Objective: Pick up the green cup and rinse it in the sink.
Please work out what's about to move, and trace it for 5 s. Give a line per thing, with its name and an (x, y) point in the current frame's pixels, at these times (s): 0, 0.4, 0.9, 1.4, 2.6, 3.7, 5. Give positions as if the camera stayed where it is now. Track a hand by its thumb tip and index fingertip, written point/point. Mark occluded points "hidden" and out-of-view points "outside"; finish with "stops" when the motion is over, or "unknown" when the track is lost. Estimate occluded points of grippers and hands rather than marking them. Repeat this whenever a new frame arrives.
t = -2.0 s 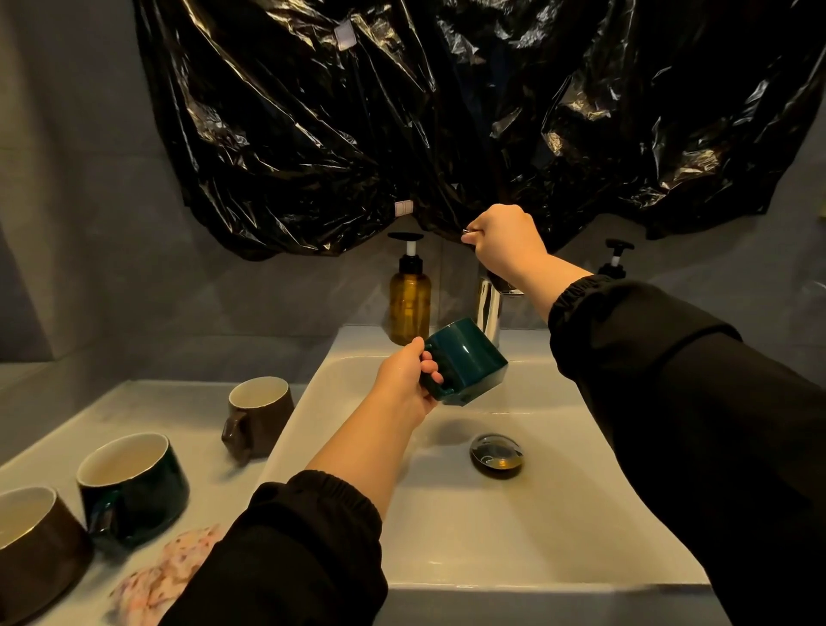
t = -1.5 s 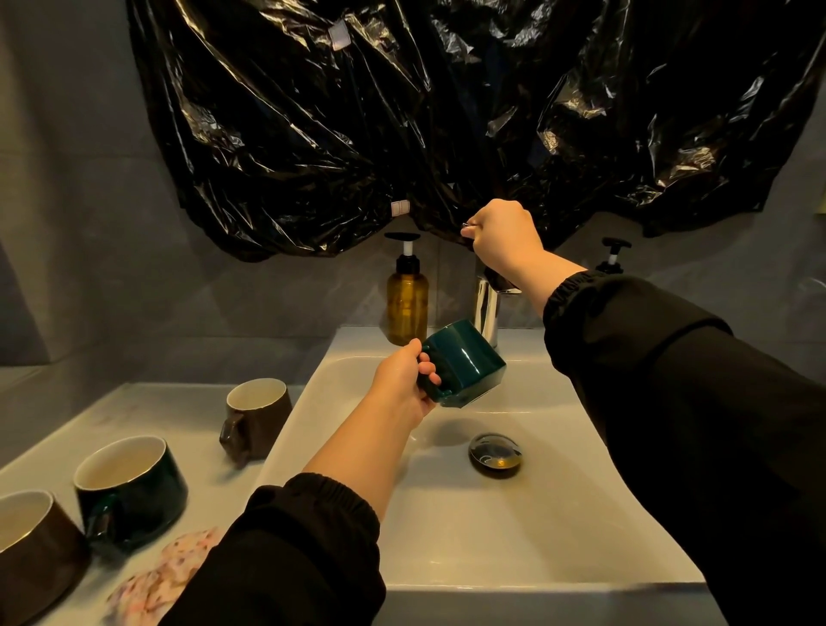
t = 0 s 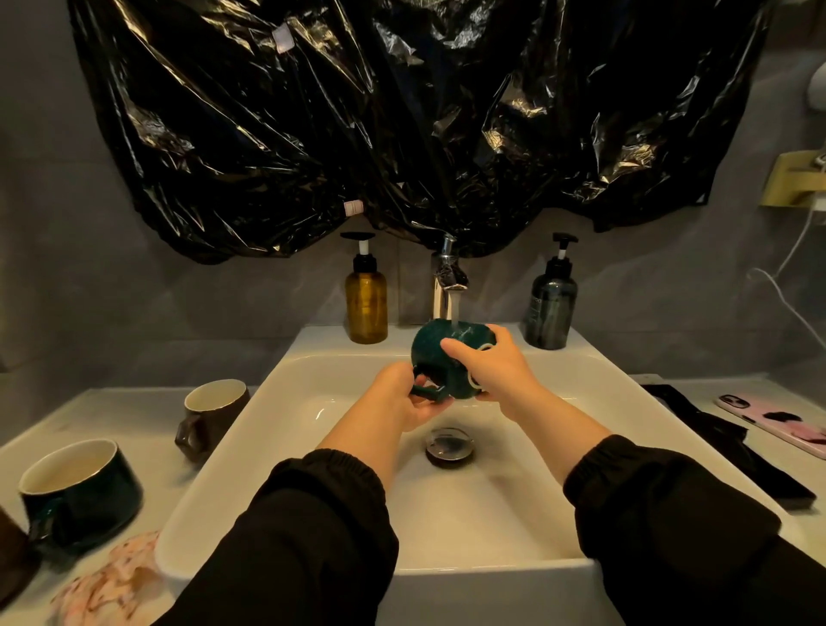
small green cup: (449, 358) (438, 354) (436, 351) (478, 355) (486, 356) (466, 351) (457, 362)
left hand: (430, 369)/(439, 376) (426, 371)/(434, 377) (413, 368)/(424, 370) (440, 335)/(452, 353) (442, 339)/(453, 348) (428, 335)/(440, 341) (465, 387)/(433, 324)
right hand: (442, 339)/(473, 330) (429, 339)/(469, 323) (463, 326)/(453, 328) (471, 351)/(483, 358) (477, 357)/(486, 356) (483, 327)/(480, 339) (481, 323)/(458, 356)

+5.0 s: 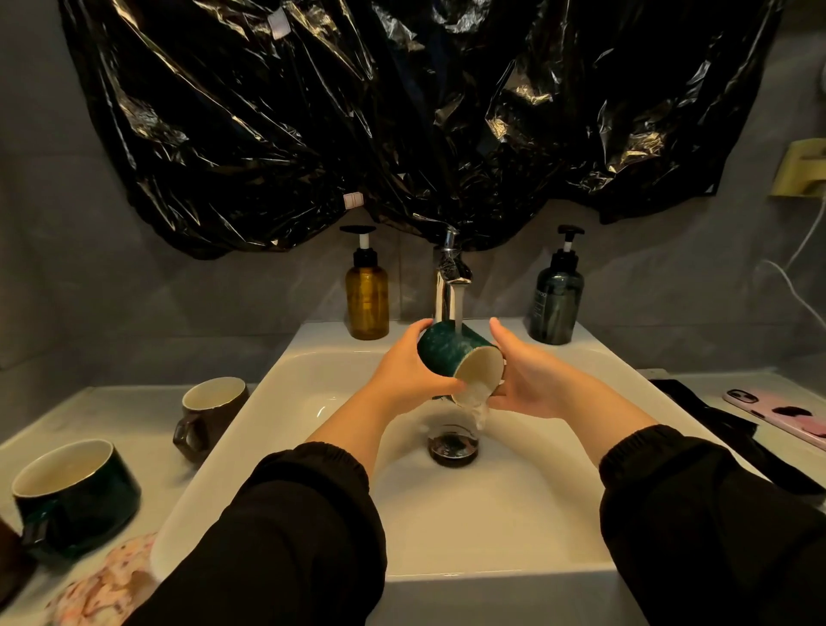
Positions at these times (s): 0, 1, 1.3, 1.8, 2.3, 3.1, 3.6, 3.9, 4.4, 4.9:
small green cup: (461, 358) (461, 343) (460, 342) (448, 341) (456, 356) (459, 355) (456, 373) (465, 377) (449, 353) (465, 354)
left hand: (469, 383)/(436, 319) (464, 389)/(444, 307) (464, 386)/(442, 306) (459, 387)/(430, 309) (443, 341)/(439, 354) (419, 335)/(427, 349) (422, 381)/(433, 393) (426, 375)/(442, 395) (409, 370)/(434, 382) (423, 344)/(435, 347)
right hand: (486, 317)/(462, 351) (440, 359)/(456, 340) (439, 358)/(458, 337) (448, 336)/(454, 328) (469, 332)/(464, 342) (480, 321)/(478, 358) (453, 357)/(461, 352) (460, 348)/(472, 365) (463, 332)/(458, 335) (487, 319)/(467, 350)

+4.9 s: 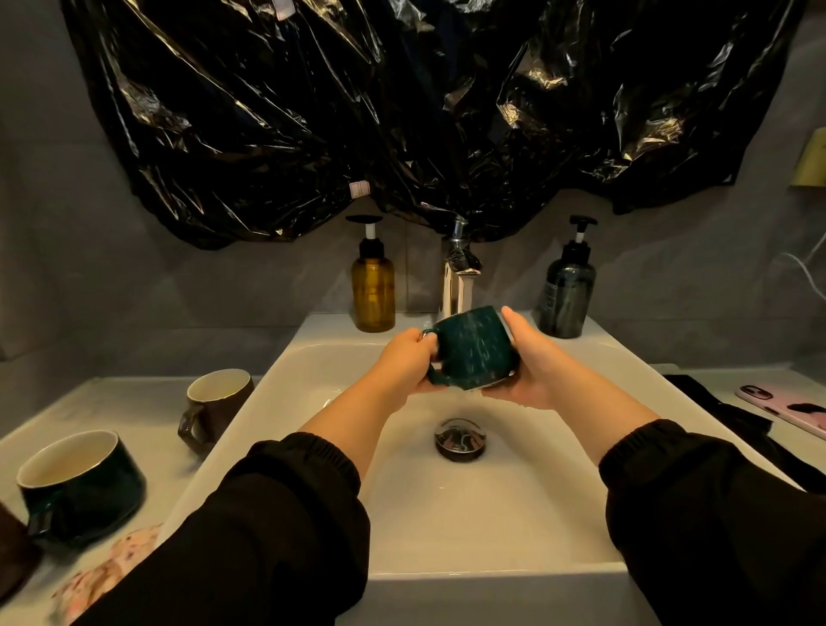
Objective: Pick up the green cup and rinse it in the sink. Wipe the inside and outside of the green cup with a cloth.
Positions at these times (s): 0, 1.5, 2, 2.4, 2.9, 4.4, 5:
small green cup: (474, 347) (472, 341) (422, 329) (415, 310) (404, 336) (38, 434) (456, 384)
pink patterned cloth: (103, 572) (103, 572) hidden hidden hidden (165, 509) (517, 361)
chrome faucet lever: (460, 228) (439, 211) (436, 229) (436, 229) (433, 228) (454, 229) (454, 229)
left hand: (431, 337)/(443, 340) (449, 333)/(454, 347) (417, 355)/(418, 343) (384, 370)/(389, 354) (394, 358)/(381, 363) outside (428, 348)/(435, 366)
right hand: (496, 312)/(475, 343) (436, 218)/(431, 192) (448, 248)/(422, 210) (449, 251)/(424, 210) (443, 252)/(428, 210) (68, 489)/(124, 427) (519, 312)/(513, 330)

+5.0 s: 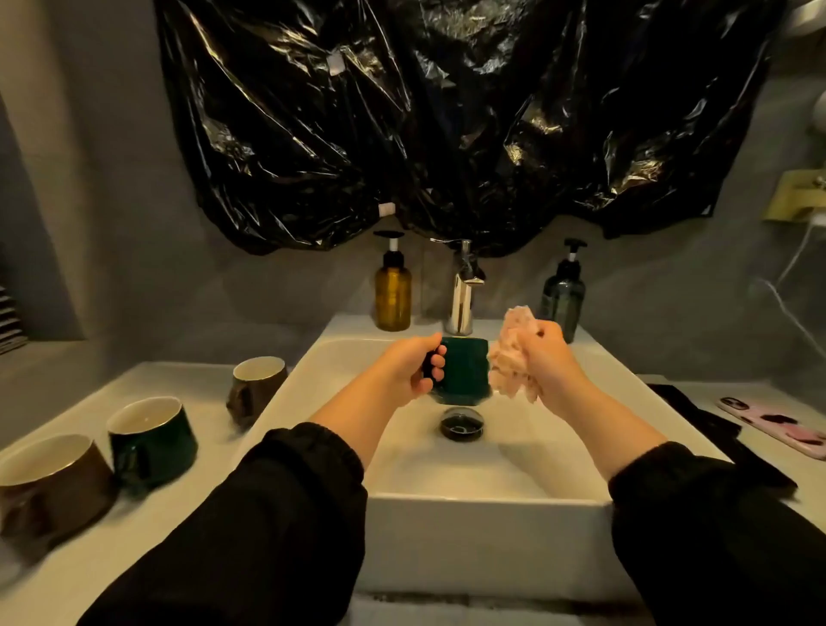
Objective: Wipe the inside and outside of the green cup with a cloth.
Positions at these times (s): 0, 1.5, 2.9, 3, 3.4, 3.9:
small green cup: (461, 369) (462, 373) (435, 336) (440, 336) (462, 344) (474, 333)
pink patterned cloth: (512, 355) (453, 340) (447, 348) (464, 329) (490, 335) (513, 324)
left hand: (439, 340)/(444, 354) (441, 328)/(453, 346) (399, 323)/(410, 324) (400, 321)/(412, 323) (428, 324)/(440, 333) (428, 315)/(438, 326)
right hand: (514, 314)/(510, 329) (460, 340)/(455, 336) (460, 359)/(438, 349) (470, 332)/(454, 315) (486, 301)/(471, 299) (505, 303)/(493, 318)

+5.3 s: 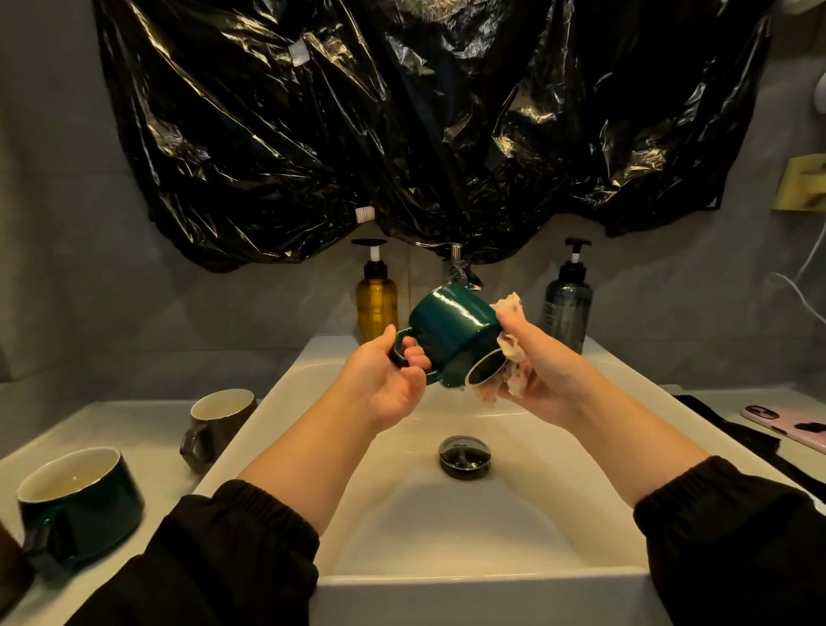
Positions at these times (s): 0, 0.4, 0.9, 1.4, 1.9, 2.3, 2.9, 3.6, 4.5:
small green cup: (457, 336) (454, 354) (426, 339) (440, 338) (435, 321) (421, 316) (449, 312) (448, 322) (428, 309)
pink patterned cloth: (511, 348) (507, 363) (461, 340) (482, 339) (497, 355) (467, 350) (512, 354) (503, 327) (512, 350)
left hand: (390, 331)/(419, 343) (408, 346)/(422, 356) (403, 350)/(420, 356) (407, 346)/(426, 352) (400, 337)/(418, 341) (389, 334)/(407, 338) (409, 330)/(428, 335) (408, 332)/(421, 335) (389, 324)/(403, 331)
right hand: (491, 306)/(469, 319) (503, 309)/(476, 340) (471, 336)/(451, 309) (485, 316)/(475, 285) (495, 308)/(479, 308) (456, 326)/(458, 322) (516, 307)/(506, 305) (483, 309)/(486, 300) (501, 318)/(500, 312)

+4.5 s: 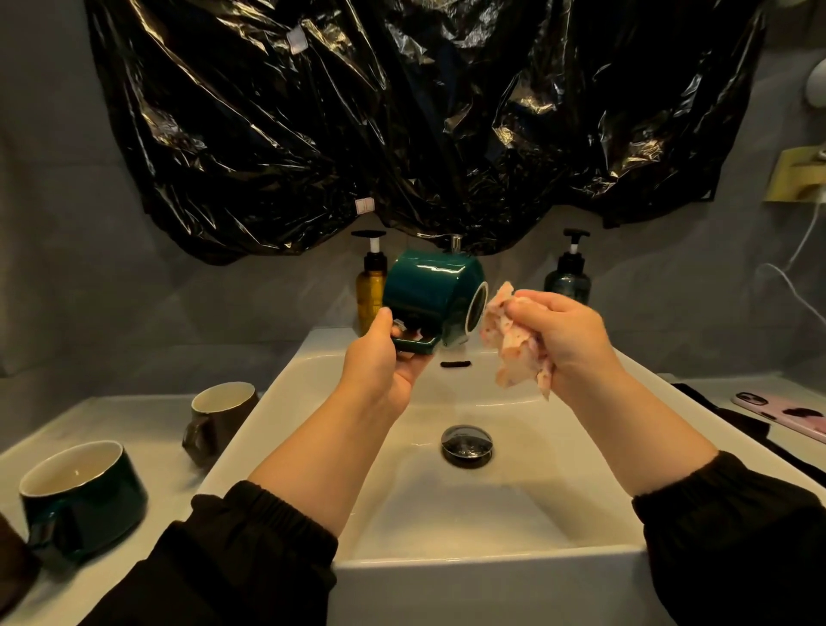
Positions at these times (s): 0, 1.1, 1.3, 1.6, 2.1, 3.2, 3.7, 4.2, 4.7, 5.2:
small green cup: (432, 299) (441, 316) (446, 312) (476, 361) (448, 362) (469, 389) (484, 377) (477, 360) (471, 357) (464, 361)
pink patterned cloth: (515, 339) (509, 378) (521, 355) (522, 344) (448, 329) (522, 377) (536, 411) (526, 402) (477, 325) (465, 342)
left hand: (393, 314)/(407, 321) (400, 328)/(413, 334) (400, 320)/(417, 331) (433, 335)/(446, 345) (413, 336)/(425, 345) (440, 339)/(445, 365) (463, 347)/(464, 316) (491, 364)/(463, 345) (486, 394)/(459, 316) (473, 383)/(449, 315)
right hand: (504, 308)/(503, 302) (485, 329)/(481, 328) (518, 310)/(516, 318) (509, 298)/(501, 299) (466, 328)/(442, 324) (490, 331)/(495, 349) (512, 389)/(514, 386) (513, 357)/(494, 327) (485, 319)/(463, 311) (470, 341)/(449, 336)

